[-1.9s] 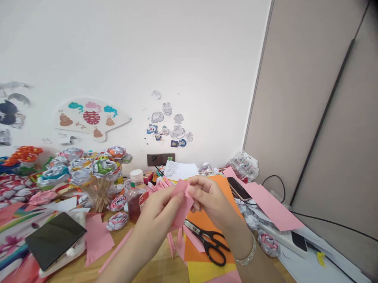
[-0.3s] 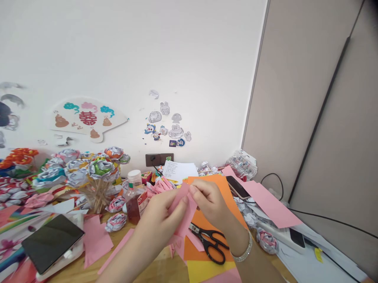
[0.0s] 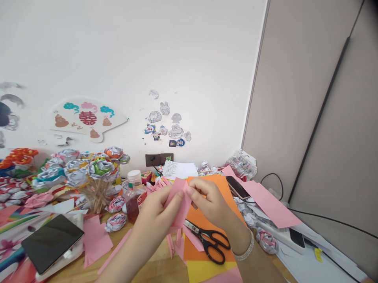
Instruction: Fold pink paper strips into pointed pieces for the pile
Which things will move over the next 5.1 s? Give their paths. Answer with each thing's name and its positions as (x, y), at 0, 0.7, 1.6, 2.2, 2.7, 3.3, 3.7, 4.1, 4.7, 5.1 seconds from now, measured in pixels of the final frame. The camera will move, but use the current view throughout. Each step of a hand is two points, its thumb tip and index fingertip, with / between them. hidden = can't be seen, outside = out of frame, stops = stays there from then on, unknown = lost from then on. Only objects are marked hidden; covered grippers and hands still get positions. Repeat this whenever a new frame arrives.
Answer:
pink paper strip: (180, 201) (189, 220) (196, 232) (197, 230) (190, 216) (187, 214) (187, 210) (189, 215) (187, 204) (180, 188)
left hand: (183, 193)/(175, 210) (188, 192)/(193, 204) (192, 205)/(180, 225) (194, 205)/(183, 225) (183, 193)/(179, 210) (180, 190)/(178, 206) (182, 190)/(181, 203) (183, 190)/(182, 204) (178, 186)/(179, 191) (166, 177)/(163, 175)
right hand: (189, 189)/(195, 202) (195, 198)/(206, 203) (195, 207)/(208, 212) (195, 213)/(206, 214) (189, 196)/(201, 205) (188, 195)/(187, 199) (189, 196)/(185, 197) (189, 193)/(190, 202) (192, 189)/(197, 201) (189, 193)/(183, 191)

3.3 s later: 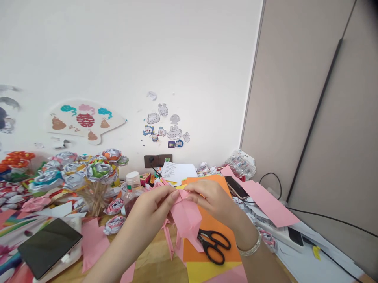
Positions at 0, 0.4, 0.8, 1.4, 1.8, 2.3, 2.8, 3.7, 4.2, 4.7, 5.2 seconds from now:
pink paper strip: (186, 215) (186, 211) (187, 215) (186, 205) (178, 189) (184, 190) (183, 192) (182, 198) (182, 199) (180, 199) (181, 203)
left hand: (179, 191)/(177, 207) (181, 191)/(180, 204) (181, 191)/(180, 205) (176, 187)/(178, 192) (164, 178)/(162, 176) (172, 185)/(173, 180) (171, 187)/(172, 183) (167, 192)/(169, 193) (178, 193)/(178, 195) (181, 192)/(180, 197) (182, 198)/(184, 200)
right hand: (187, 195)/(185, 200) (187, 197)/(184, 198) (187, 194)/(189, 202) (191, 190)/(195, 202) (187, 194)/(182, 192) (199, 182)/(191, 178) (197, 183)/(191, 183) (198, 187)/(191, 187) (192, 195)/(181, 189) (186, 192)/(181, 194) (184, 196)/(181, 201)

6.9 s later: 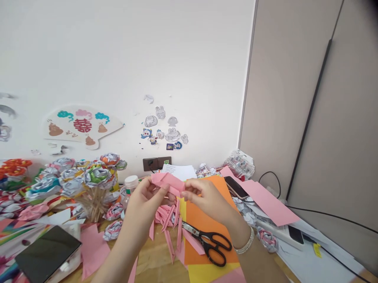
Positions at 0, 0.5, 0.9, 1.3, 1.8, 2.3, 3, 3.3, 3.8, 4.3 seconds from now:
pink paper strip: (169, 184) (176, 186) (180, 190) (182, 191) (183, 190) (185, 190) (182, 190) stops
left hand: (171, 183)/(168, 182) (168, 183)/(166, 181) (174, 192)/(170, 188) (173, 196)/(172, 191) (176, 193)/(175, 188) (176, 191)/(178, 191) (175, 188)/(175, 183) (174, 188)/(173, 183) (173, 188)/(173, 184) (176, 191)/(175, 188)
right hand: (182, 194)/(183, 197) (189, 189)/(188, 192) (194, 184)/(192, 188) (197, 186)/(195, 188) (198, 188)/(195, 184) (196, 189)/(191, 186) (195, 186)/(185, 186) (198, 185)/(185, 183) (196, 189)/(186, 186) (191, 190)/(184, 191)

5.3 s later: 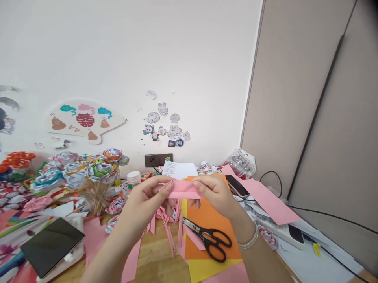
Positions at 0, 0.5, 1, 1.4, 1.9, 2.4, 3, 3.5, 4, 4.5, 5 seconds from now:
left hand: (178, 183)/(178, 180) (174, 183)/(175, 179) (171, 186)/(171, 182) (174, 184)/(176, 190) (184, 192)/(183, 192) (185, 191)/(183, 198) (182, 189)/(184, 196) (183, 189)/(184, 197) (181, 188)/(181, 195) (180, 186)/(180, 189) (179, 191)/(181, 190)
right hand: (195, 182)/(190, 196) (193, 187)/(186, 180) (196, 182)/(187, 178) (195, 189)/(184, 188) (188, 189)/(181, 195) (189, 187)/(186, 196) (184, 191)/(191, 200) (196, 183)/(198, 193) (197, 179)/(197, 189) (193, 187)/(188, 182) (198, 185)/(193, 187)

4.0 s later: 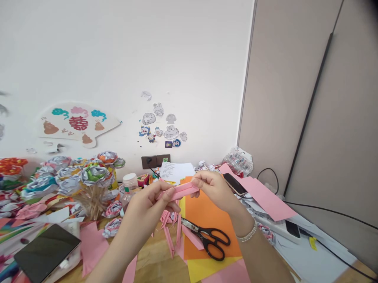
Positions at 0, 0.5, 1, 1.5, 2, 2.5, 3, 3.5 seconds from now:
pink paper strip: (184, 190) (181, 189) (178, 191) (177, 194) (168, 191) (151, 205) (143, 210) (133, 216)
left hand: (176, 189)/(177, 196) (175, 187)/(176, 190) (174, 192)/(177, 191) (178, 194)/(177, 183) (162, 181)/(165, 190) (152, 178)/(154, 195) (143, 174)/(145, 203) (131, 176)/(133, 203)
right hand: (193, 180)/(193, 190) (188, 188)/(184, 183) (193, 186)/(188, 187) (183, 195)/(180, 196) (172, 199)/(178, 214) (150, 219)/(164, 235) (137, 237)/(149, 244) (136, 244)/(145, 250)

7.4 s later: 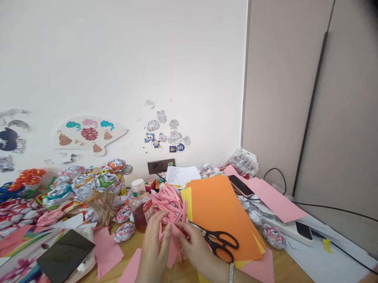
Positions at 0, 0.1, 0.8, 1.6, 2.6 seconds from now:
pink paper strip: (173, 248) (178, 250) (181, 255) (181, 246) (188, 243)
left hand: (172, 226)/(171, 215) (175, 228)/(173, 223) (179, 239)/(177, 253) (176, 241)/(178, 242) (192, 245)/(191, 225)
right hand: (177, 232)/(172, 225) (182, 229)/(177, 225) (187, 238)/(189, 244) (186, 235)/(193, 243) (189, 233)/(194, 239)

